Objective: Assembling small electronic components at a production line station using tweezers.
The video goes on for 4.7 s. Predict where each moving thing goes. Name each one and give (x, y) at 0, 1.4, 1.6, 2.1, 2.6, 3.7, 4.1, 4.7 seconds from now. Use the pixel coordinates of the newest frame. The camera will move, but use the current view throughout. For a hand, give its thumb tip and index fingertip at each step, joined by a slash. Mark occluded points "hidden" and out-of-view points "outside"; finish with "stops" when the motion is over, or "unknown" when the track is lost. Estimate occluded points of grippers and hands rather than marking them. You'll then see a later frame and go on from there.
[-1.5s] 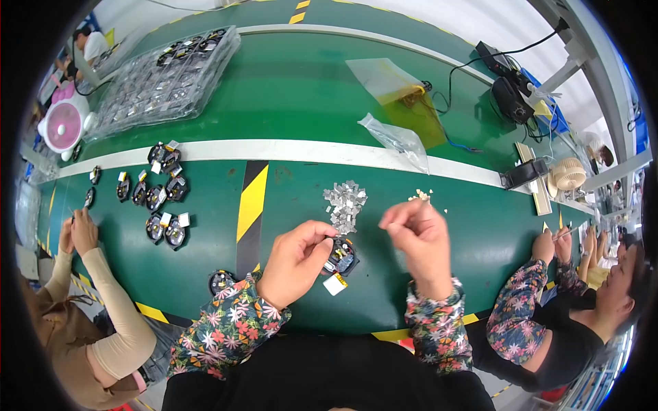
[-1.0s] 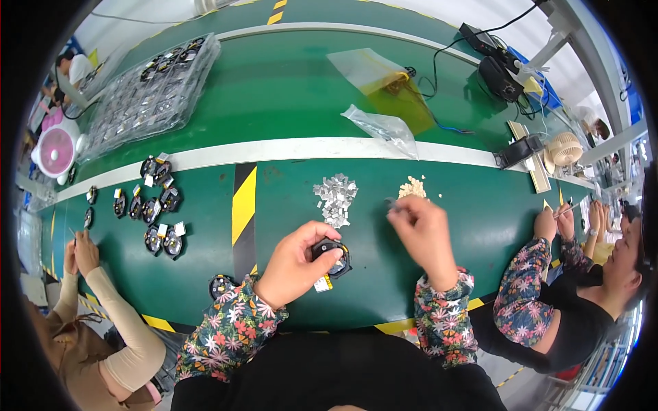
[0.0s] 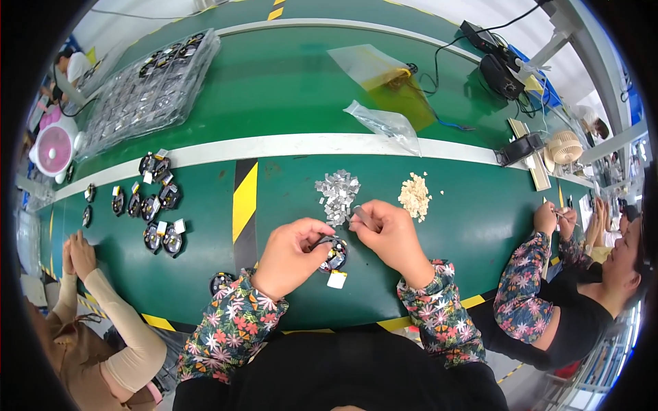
metal tweezers: (365, 219) hidden hidden (348, 243) (338, 245) (353, 242) (352, 243) (338, 239)
round black electronic module with battery: (331, 254) hidden hidden (332, 257) (332, 254) (328, 239) stops
left hand: (333, 245)/(334, 235) (339, 249)/(336, 238) (338, 250)/(335, 238) (337, 243)/(337, 237) (334, 245)/(338, 230) (323, 235)/(325, 216) (325, 237)/(325, 219) (320, 235)/(319, 221)
right hand: (359, 226)/(363, 224) (351, 246)/(351, 244) (352, 246)/(350, 244) (345, 242)/(349, 240) (350, 243)/(349, 240) (352, 241)/(354, 244) (349, 242)/(353, 247) (345, 241)/(350, 244)

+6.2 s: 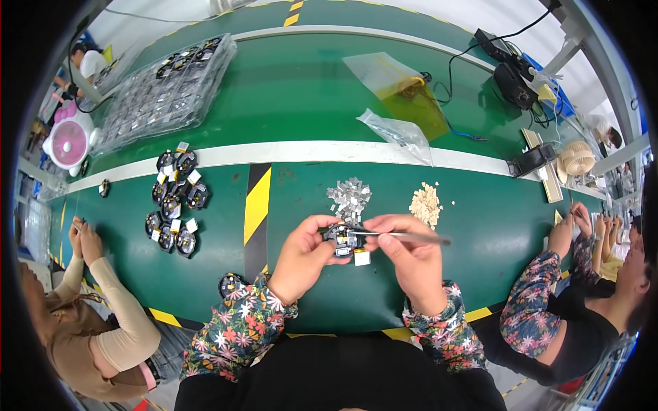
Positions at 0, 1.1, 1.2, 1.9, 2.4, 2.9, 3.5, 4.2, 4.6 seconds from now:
metal tweezers: (401, 235) (379, 260) (379, 259) (364, 225) (398, 209) (392, 213) (363, 238) (366, 236) (465, 208)
round black electronic module with battery: (342, 238) (338, 239) (339, 238) (338, 238) (311, 245) (325, 250) (339, 242) (343, 246) (445, 231)
round black electronic module with battery: (232, 286) (232, 286) (232, 286) (232, 286) (232, 286) (232, 286) (232, 286) (232, 286) (271, 274)
left hand: (340, 240)/(348, 219) (336, 243)/(341, 228) (335, 241)/(340, 226) (332, 237)/(334, 222) (305, 249)/(311, 238) (309, 253)/(316, 245) (342, 246)/(339, 241) (346, 248)/(344, 245) (253, 248)/(248, 225)
right hand: (390, 232)/(386, 223) (358, 248)/(350, 242) (357, 247)/(350, 241) (347, 244)/(354, 250) (389, 221)/(382, 217) (382, 224)/(376, 220) (358, 243)/(360, 228) (362, 242)/(361, 229) (465, 227)/(467, 211)

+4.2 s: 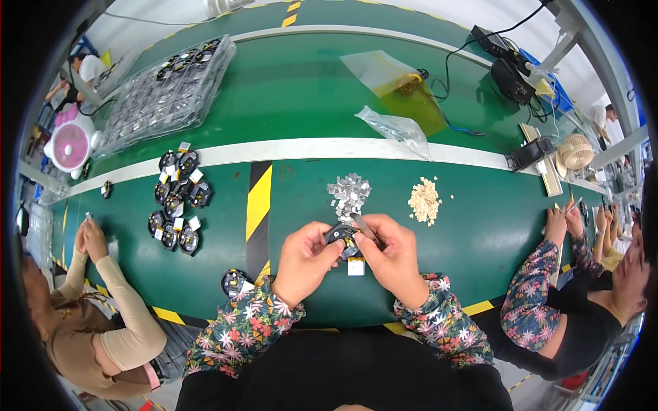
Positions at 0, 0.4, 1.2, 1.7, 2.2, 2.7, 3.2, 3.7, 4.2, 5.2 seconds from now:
metal tweezers: (366, 230) (463, 201) (349, 243) (346, 238) (343, 237) (336, 239) (415, 197) (350, 239) (365, 220) (361, 230)
round black electronic module with battery: (343, 240) (444, 225) (530, 234) (530, 234) (530, 234) (530, 234) (530, 234) (530, 234) hidden hidden
round black electronic module with battery: (234, 283) (273, 270) (346, 243) (347, 247) (347, 252) (342, 255) (336, 244) (324, 270) (329, 271) (343, 256)
left hand: (346, 242)/(345, 239) (255, 243)/(249, 221) (333, 235)/(338, 224) (339, 241)/(347, 224) (340, 242)/(349, 228) (337, 238)/(347, 229) (330, 235)/(340, 225) (324, 260)/(333, 255) (330, 263)/(340, 258) (339, 248)/(346, 240)
right hand: (362, 236)/(361, 224) (464, 220)/(465, 204) (347, 251)/(356, 234) (360, 238)/(357, 230) (357, 240)/(357, 233) (352, 244)/(353, 236) (409, 211)/(415, 210) (358, 247)/(359, 234) (361, 230)/(365, 226) (356, 241)/(360, 238)

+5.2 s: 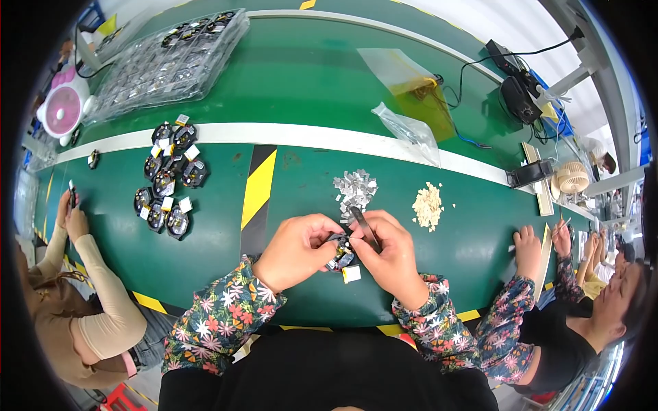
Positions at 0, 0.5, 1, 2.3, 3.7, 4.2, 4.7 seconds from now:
metal tweezers: (365, 229) (359, 237) (336, 251) (361, 240) (346, 238) (354, 218) (364, 215)
round black electronic module with battery: (341, 254) (342, 256) (341, 261) (341, 252) (333, 237) (332, 224) (340, 231)
left hand: (341, 246)/(347, 238) (341, 247)/(350, 240) (340, 253)/(345, 243) (339, 238)/(347, 225) (330, 232)/(331, 216) (326, 222)/(331, 199) (342, 231)/(345, 217)
right hand: (359, 240)/(363, 237) (354, 243)/(358, 239) (356, 251)/(355, 248) (354, 244)/(358, 239) (355, 241)/(362, 250) (369, 226)/(368, 233) (353, 228)/(350, 220)

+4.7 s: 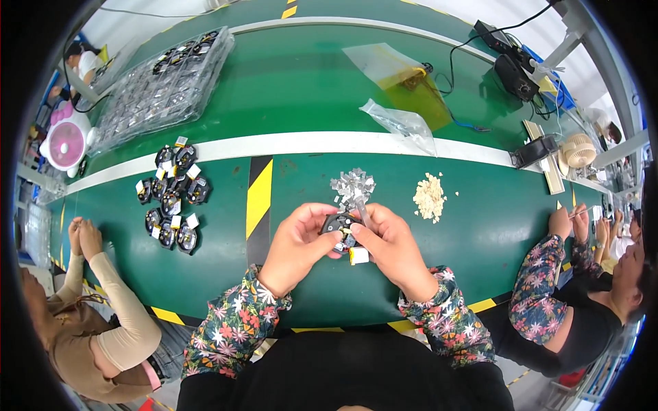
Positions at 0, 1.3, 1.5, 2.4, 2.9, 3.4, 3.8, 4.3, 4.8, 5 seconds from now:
metal tweezers: (363, 215) (387, 241) (389, 244) (386, 239) (418, 222) (421, 225) (372, 223) (368, 228) (374, 226) (377, 224)
round black electronic module with battery: (340, 232) (342, 235) (341, 235) (327, 231) (304, 227) (325, 226) (341, 226) (348, 230) stops
left hand: (341, 232)/(344, 219) (343, 234)/(335, 230) (343, 234)/(335, 230) (328, 227)/(323, 219) (286, 222)/(285, 211) (298, 237)/(318, 216) (315, 226)/(322, 207) (342, 234)/(332, 231) (345, 235)/(334, 234) (347, 235)/(335, 234)
right hand: (352, 229)/(350, 221) (371, 236)/(363, 227) (371, 238)/(364, 229) (372, 230)/(366, 221) (403, 215)/(399, 201) (400, 215)/(397, 202) (386, 224)/(378, 211) (361, 232)/(363, 218) stops

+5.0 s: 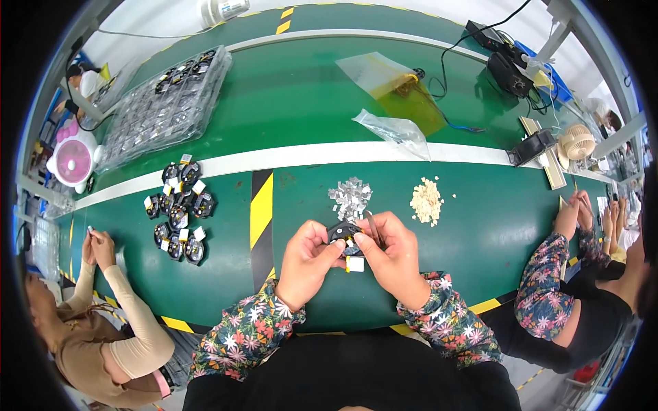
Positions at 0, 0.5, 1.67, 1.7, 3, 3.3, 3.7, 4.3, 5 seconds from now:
metal tweezers: (374, 230) (379, 224) (377, 232) (377, 231) (529, 222) (493, 186) (448, 179) (441, 187) (401, 179)
round black electronic module with battery: (345, 238) (347, 242) (342, 238) (342, 238) (544, 229) stops
bunch of round black electronic modules: (183, 210) (183, 210) (183, 210) (183, 210) (183, 210) (195, 202) (256, 233) (271, 245) (271, 245)
pair of round black electronic modules: (157, 220) (157, 220) (157, 220) (157, 220) (157, 220) (157, 220) (157, 220) (164, 210) (270, 188)
left hand: (346, 242)/(335, 241) (346, 246)/(337, 239) (347, 245)/(334, 243) (347, 244)/(335, 242) (241, 199)/(226, 171) (208, 180)/(195, 160) (276, 224)/(265, 193) (185, 206)/(176, 199) (285, 183)/(286, 173)
right hand: (361, 236)/(366, 226) (367, 233)/(369, 231) (365, 235)/(367, 221) (366, 235)/(367, 222) (526, 220)/(529, 210) (494, 190)/(496, 178) (450, 182)/(450, 170) (441, 190)/(440, 180) (410, 193)/(406, 182)

